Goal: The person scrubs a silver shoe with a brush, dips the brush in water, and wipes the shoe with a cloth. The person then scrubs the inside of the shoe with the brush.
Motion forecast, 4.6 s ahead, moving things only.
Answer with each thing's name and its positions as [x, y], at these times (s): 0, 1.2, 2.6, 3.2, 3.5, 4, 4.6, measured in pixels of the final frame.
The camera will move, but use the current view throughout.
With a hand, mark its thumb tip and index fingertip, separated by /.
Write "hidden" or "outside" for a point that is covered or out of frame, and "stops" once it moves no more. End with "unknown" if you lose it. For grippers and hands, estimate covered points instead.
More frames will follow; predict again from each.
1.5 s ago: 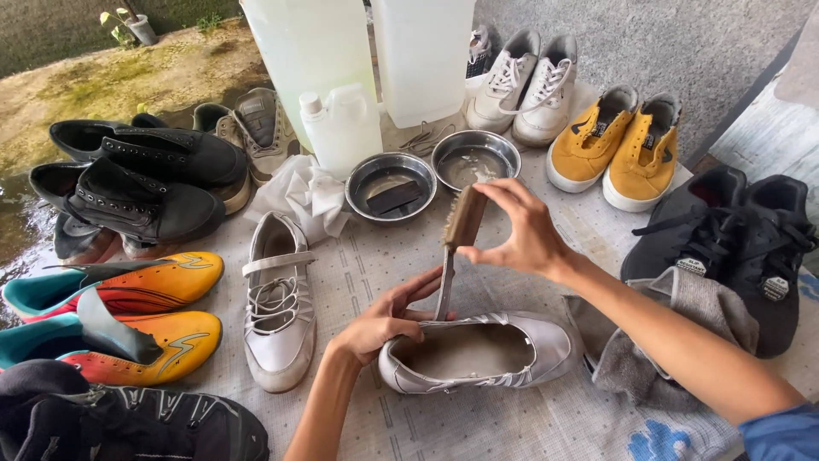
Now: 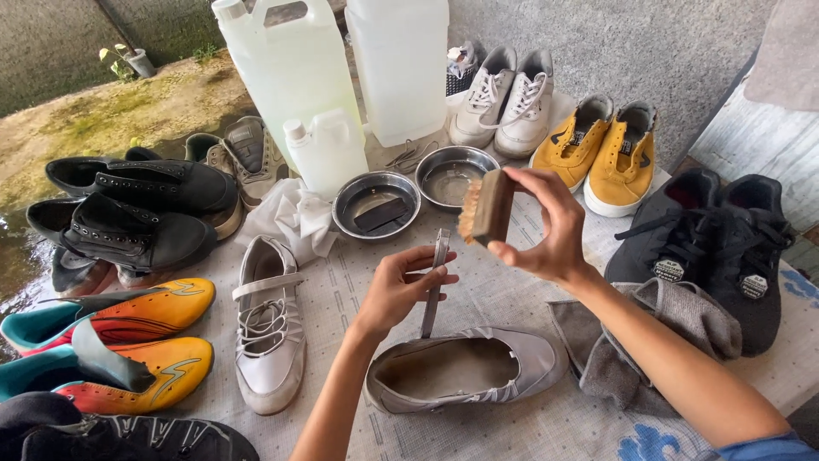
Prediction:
wooden scrub brush: [488, 209] [473, 219] [466, 230] [471, 215] [465, 228] [457, 247] [434, 289]
left hand: [451, 270]/[452, 252] [447, 274]/[452, 235] [445, 272]/[452, 245] [444, 270]/[452, 247] [443, 270]/[451, 247] [433, 262]/[439, 243] [422, 261]/[428, 246]
right hand: [485, 251]/[510, 172] [473, 274]/[492, 179] [472, 285]/[481, 190] [467, 257]/[490, 175] [463, 268]/[481, 194] [457, 292]/[471, 214] [440, 328]/[435, 257]

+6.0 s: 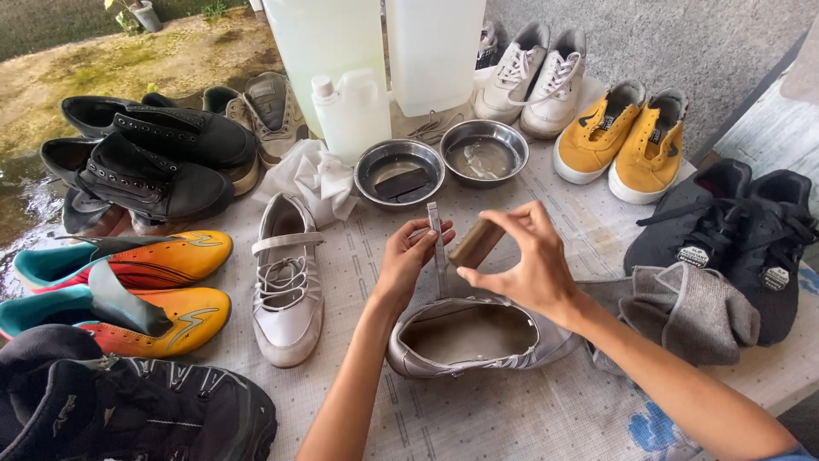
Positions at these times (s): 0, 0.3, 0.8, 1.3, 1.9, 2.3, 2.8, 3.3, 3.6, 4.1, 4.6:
wooden scrub brush: [476, 245] [474, 246] [461, 271] [469, 250] [460, 232] [456, 272] [463, 222] [456, 260] [456, 263] [462, 215] [464, 219]
left hand: [435, 234]/[438, 219] [433, 233]/[436, 217] [433, 230]/[437, 215] [432, 230]/[436, 215] [434, 232]/[436, 218] [438, 228]/[441, 213] [435, 231]/[438, 217] [440, 229]/[444, 215] [439, 230]/[443, 214] [426, 217]/[450, 221] [457, 262]/[455, 219]
right hand: [467, 276]/[486, 221] [465, 276]/[481, 227] [458, 306]/[465, 247] [462, 283]/[477, 226] [467, 271]/[463, 209] [472, 308]/[449, 245] [467, 262]/[471, 200] [465, 297]/[452, 234] [465, 302]/[447, 241] [464, 250]/[461, 194] [470, 257]/[465, 201]

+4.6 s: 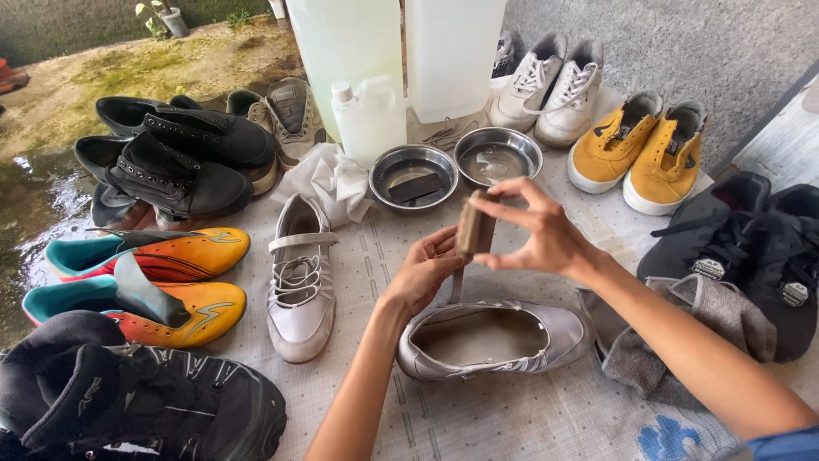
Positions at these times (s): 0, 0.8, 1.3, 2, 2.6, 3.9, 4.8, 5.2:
wooden scrub brush: [476, 225] [495, 182] [482, 218] [485, 217] [539, 225] [486, 253] [478, 262] [469, 272]
left hand: [468, 268]/[466, 225] [469, 263]/[466, 216] [468, 257]/[464, 211] [468, 256]/[463, 210] [454, 236]/[461, 223] [448, 231]/[450, 223] stops
right hand: [480, 263]/[477, 208] [483, 214]/[502, 158] [479, 248]/[490, 195] [480, 254]/[504, 200] [574, 211]/[543, 216] [475, 276]/[485, 239] [476, 286]/[479, 251] [468, 293]/[470, 251]

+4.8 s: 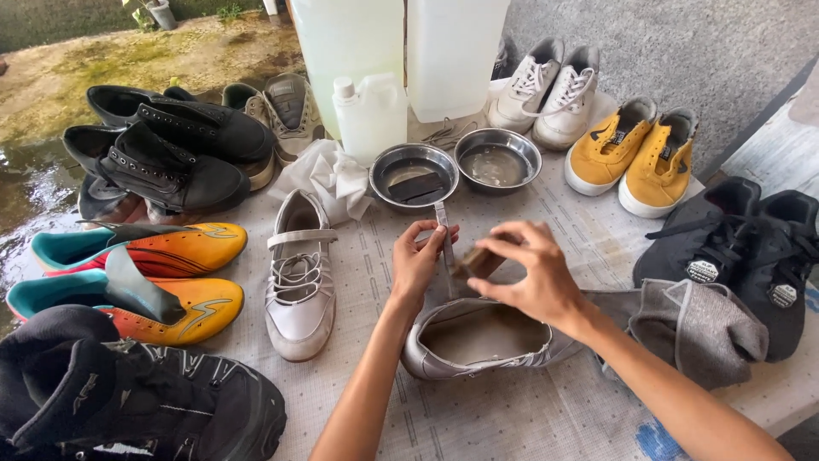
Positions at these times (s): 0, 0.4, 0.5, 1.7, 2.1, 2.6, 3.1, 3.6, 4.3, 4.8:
wooden scrub brush: [480, 260] [471, 270] [468, 281] [463, 248] [463, 233] [467, 228] [465, 262] [468, 269] [464, 249] [468, 242]
left hand: [443, 228]/[446, 223] [446, 228]/[448, 222] [446, 228]/[447, 222] [443, 230]/[444, 226] [441, 228]/[443, 226] [442, 229]/[445, 226] [441, 228]/[443, 227] [439, 229]/[441, 228] [430, 217]/[448, 225] [451, 286]/[451, 227]
right hand: [477, 284]/[481, 249] [470, 291]/[472, 249] [464, 308]/[462, 264] [471, 282]/[450, 245] [468, 268]/[453, 224] [469, 261]/[455, 221] [472, 288]/[453, 246] [480, 299]/[450, 259] [471, 277]/[454, 235] [473, 260]/[459, 225]

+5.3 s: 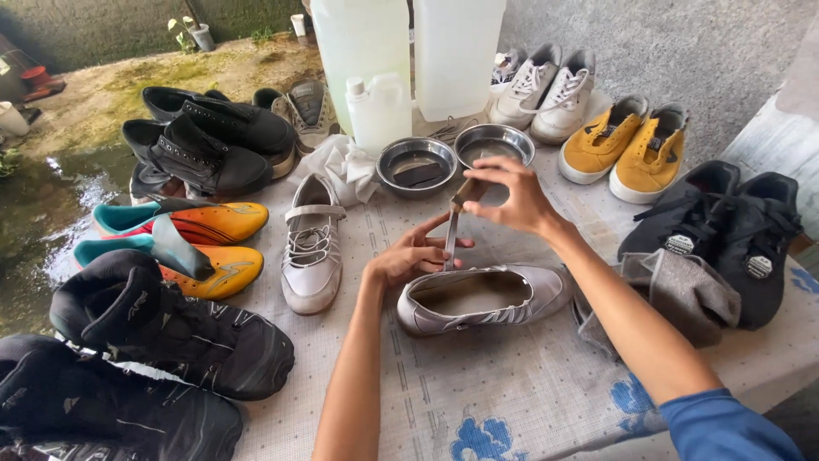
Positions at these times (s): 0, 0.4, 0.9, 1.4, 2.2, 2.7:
wooden scrub brush: [471, 190] [473, 212] [475, 207] [476, 197] stops
left hand: [446, 259]/[455, 212] [444, 264]/[456, 223] [442, 264]/[454, 223] [443, 266]/[455, 220] [457, 257]/[465, 224] [466, 231]/[476, 217]
right hand: [466, 209]/[466, 178] [468, 233]/[463, 198] [468, 226]/[471, 192] [472, 198]/[477, 175] [486, 176]/[481, 173] [484, 184]/[482, 181]

